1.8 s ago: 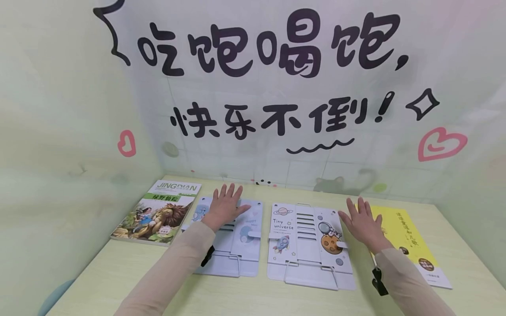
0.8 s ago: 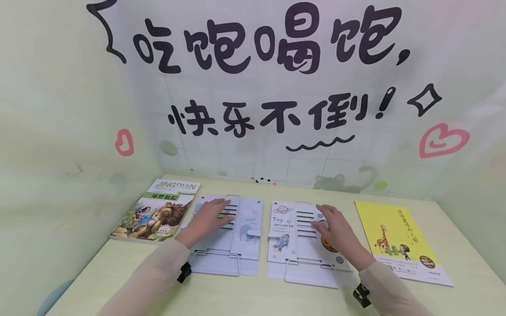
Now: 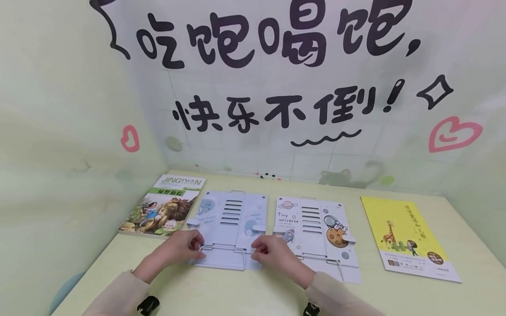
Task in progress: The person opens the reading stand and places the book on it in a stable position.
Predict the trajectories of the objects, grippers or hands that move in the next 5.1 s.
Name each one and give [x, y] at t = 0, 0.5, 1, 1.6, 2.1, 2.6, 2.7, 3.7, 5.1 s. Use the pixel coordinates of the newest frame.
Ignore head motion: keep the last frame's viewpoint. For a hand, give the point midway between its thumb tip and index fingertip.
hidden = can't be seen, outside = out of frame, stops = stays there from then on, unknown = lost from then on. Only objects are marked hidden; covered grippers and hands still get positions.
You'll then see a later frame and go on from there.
left hand: [197, 251] [194, 254] [194, 254] [194, 253] [191, 255] [189, 257] [190, 257] [190, 211] [191, 210]
right hand: [245, 253] [238, 257] [236, 257] [236, 257] [235, 257] [235, 259] [235, 259] [261, 215] [259, 213]

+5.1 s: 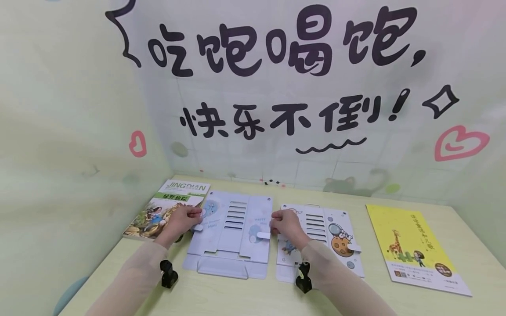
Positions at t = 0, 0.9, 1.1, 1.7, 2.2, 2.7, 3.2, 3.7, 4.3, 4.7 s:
left hand: [196, 215] [193, 213] [191, 213] [189, 212] [188, 212] [189, 183] [231, 181] [240, 189] [241, 193] [242, 194]

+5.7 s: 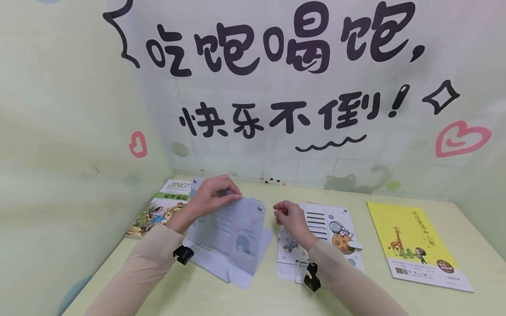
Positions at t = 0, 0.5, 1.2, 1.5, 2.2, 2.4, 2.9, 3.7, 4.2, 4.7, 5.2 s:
light blue folding reading stand: [225, 230] [218, 235] [214, 242] [211, 245] [210, 246] [209, 246] [206, 243] [209, 238] [211, 239] [213, 240] [218, 240]
left hand: [233, 196] [222, 208] [211, 221] [205, 227] [204, 227] [204, 226] [202, 214] [199, 206] [203, 205] [207, 206] [219, 206]
right hand: [268, 211] [265, 210] [262, 216] [262, 219] [264, 223] [265, 221] [271, 220] [260, 232] [251, 247] [245, 252] [246, 253]

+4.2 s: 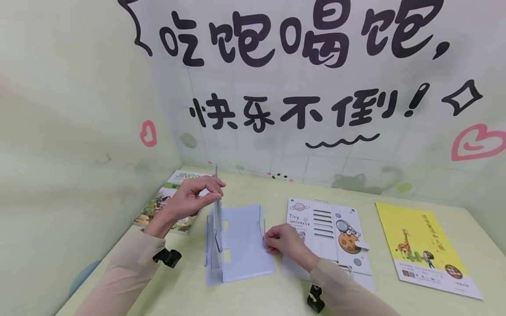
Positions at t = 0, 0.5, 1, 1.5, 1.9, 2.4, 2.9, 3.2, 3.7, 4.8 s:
light blue folding reading stand: [219, 232] [220, 233] [226, 233] [230, 233] [233, 233] [235, 233] [236, 233] [237, 232] [237, 228] [240, 224]
left hand: [212, 198] [217, 199] [228, 199] [236, 200] [242, 202] [247, 203] [247, 203] [248, 201] [235, 177] [225, 185]
right hand: [257, 242] [252, 246] [252, 248] [252, 248] [253, 249] [253, 248] [254, 249] [254, 250] [236, 267] [236, 256]

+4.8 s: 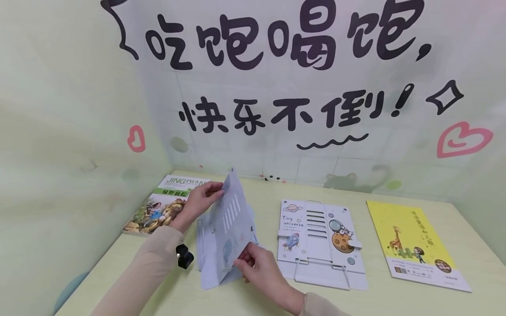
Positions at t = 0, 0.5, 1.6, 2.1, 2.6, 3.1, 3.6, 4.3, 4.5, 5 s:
light blue folding reading stand: [232, 228] [230, 212] [229, 204] stops
left hand: [217, 189] [203, 186] [190, 193] [188, 194] [155, 202] [140, 209] [138, 212] [140, 222] [138, 222] [130, 218]
right hand: [229, 261] [255, 228] [262, 204] [262, 206] [237, 211] [185, 240] [180, 236] stops

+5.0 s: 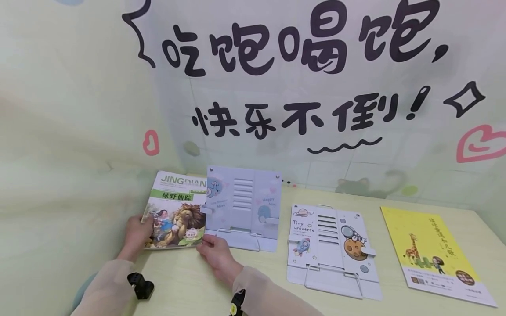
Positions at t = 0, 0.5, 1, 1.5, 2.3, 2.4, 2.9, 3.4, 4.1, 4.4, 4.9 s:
green and white storybook with lion cover: [176, 209] [166, 203] [163, 194] [191, 188] [236, 164] [236, 165] [235, 177] [236, 187] [235, 197] stops
left hand: [145, 219] [123, 211] [119, 207] [149, 193] [200, 172] [201, 174] [202, 183] [204, 193] [203, 199] [204, 200] [203, 192]
right hand: [192, 242] [189, 239] [187, 230] [215, 207] [259, 179] [260, 180] [260, 188] [259, 197] [259, 207] [260, 209] [276, 206]

